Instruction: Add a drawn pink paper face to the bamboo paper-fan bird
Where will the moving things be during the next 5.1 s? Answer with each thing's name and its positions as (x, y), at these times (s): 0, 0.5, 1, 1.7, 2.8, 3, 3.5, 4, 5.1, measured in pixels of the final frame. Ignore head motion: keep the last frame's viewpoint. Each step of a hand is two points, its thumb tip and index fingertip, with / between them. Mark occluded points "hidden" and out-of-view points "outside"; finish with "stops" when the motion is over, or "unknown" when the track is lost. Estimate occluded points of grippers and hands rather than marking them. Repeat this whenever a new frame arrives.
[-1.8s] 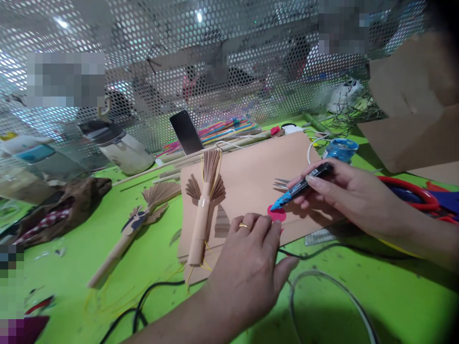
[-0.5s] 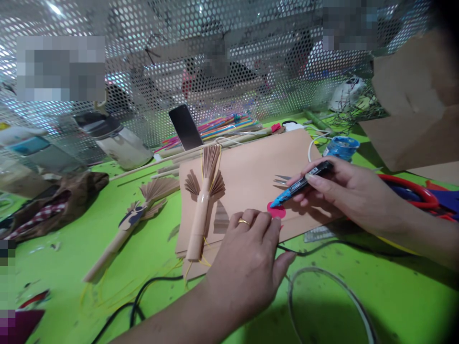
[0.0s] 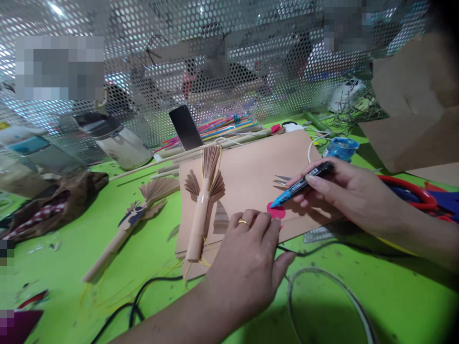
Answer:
blue paint marker with black barrel: (301, 184) (302, 184) (305, 183) (307, 181) (309, 185) (310, 186) (310, 185) (310, 184) (314, 184)
right hand: (309, 180)/(302, 182) (309, 180)/(303, 182) (312, 176)/(309, 181) (316, 173)/(311, 179) (316, 178)/(307, 180) (316, 178)/(307, 180) (316, 179)/(309, 180) (315, 178)/(309, 179) (315, 183)/(315, 175)

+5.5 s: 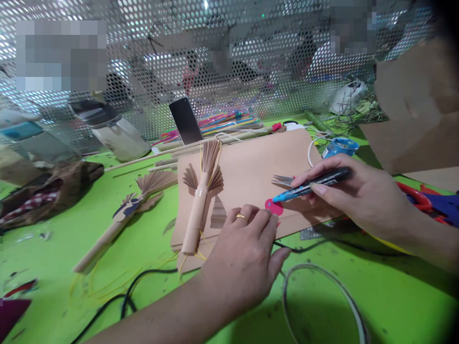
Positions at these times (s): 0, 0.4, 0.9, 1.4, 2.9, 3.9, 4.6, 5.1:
blue paint marker with black barrel: (311, 185) (310, 185) (311, 185) (313, 186) (306, 188) (304, 190) (306, 188) (303, 190)
right hand: (310, 185)/(308, 178) (308, 187)/(308, 180) (309, 186)/(308, 180) (311, 186)/(310, 181) (306, 188)/(302, 182) (304, 190)/(301, 185) (305, 187)/(304, 182) (303, 191)/(301, 185)

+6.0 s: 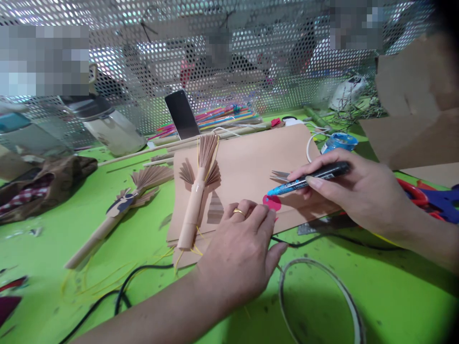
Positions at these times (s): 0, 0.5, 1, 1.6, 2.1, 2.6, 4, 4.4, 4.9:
blue paint marker with black barrel: (308, 180) (304, 183) (304, 183) (335, 153) (397, 97) hidden (340, 150) (309, 179) (302, 183)
right hand: (307, 179)/(308, 174) (303, 183)/(302, 177) (304, 183)/(304, 178) (336, 152)/(334, 147) (400, 84)/(410, 83) unknown

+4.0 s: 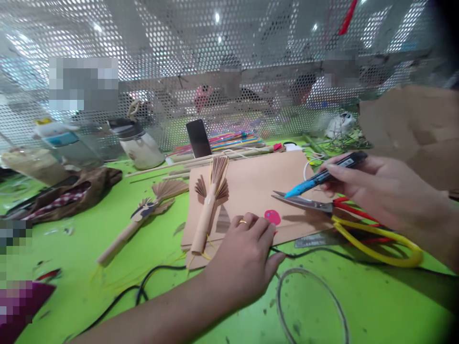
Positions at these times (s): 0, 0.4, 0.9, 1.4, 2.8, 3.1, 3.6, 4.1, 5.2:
blue paint marker with black barrel: (325, 176) (302, 197) (297, 201) (296, 201) (298, 200) (296, 201) (296, 201) (298, 200) (303, 195)
right hand: (331, 167)/(326, 168) (305, 198)/(300, 193) (299, 203)/(294, 197) (296, 202)/(291, 198) (300, 201)/(296, 196) (296, 203)/(292, 198) (296, 203)/(292, 198) (298, 200)/(294, 197) (302, 194)/(300, 195)

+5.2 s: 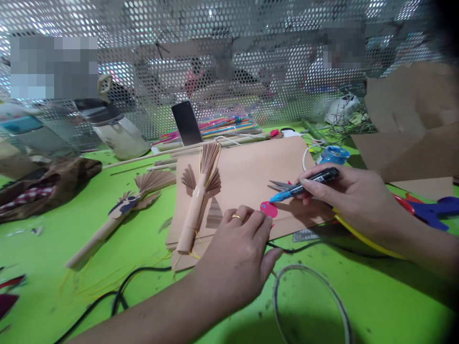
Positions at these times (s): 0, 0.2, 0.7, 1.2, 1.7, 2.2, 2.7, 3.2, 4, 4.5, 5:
right hand: (303, 184)/(300, 185) (302, 187)/(298, 184) (308, 179)/(308, 184) (304, 186)/(302, 187) (303, 189)/(299, 188) (302, 188)/(299, 186) (304, 190)/(300, 189) (307, 194)/(299, 192) stops

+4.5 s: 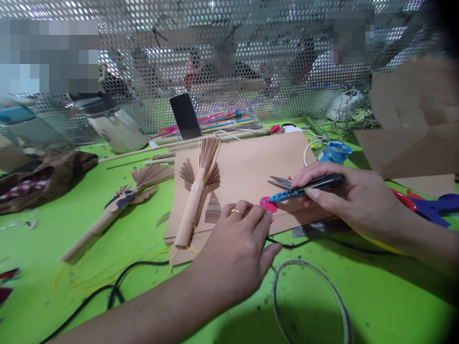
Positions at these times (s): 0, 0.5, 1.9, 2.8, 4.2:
blue paint marker with black barrel: (306, 189) (307, 189) (362, 133) (377, 126) (305, 186)
right hand: (307, 190)/(299, 187) (309, 190)/(300, 187) (361, 126)/(361, 130) (387, 109)/(384, 122) (306, 187)/(302, 184)

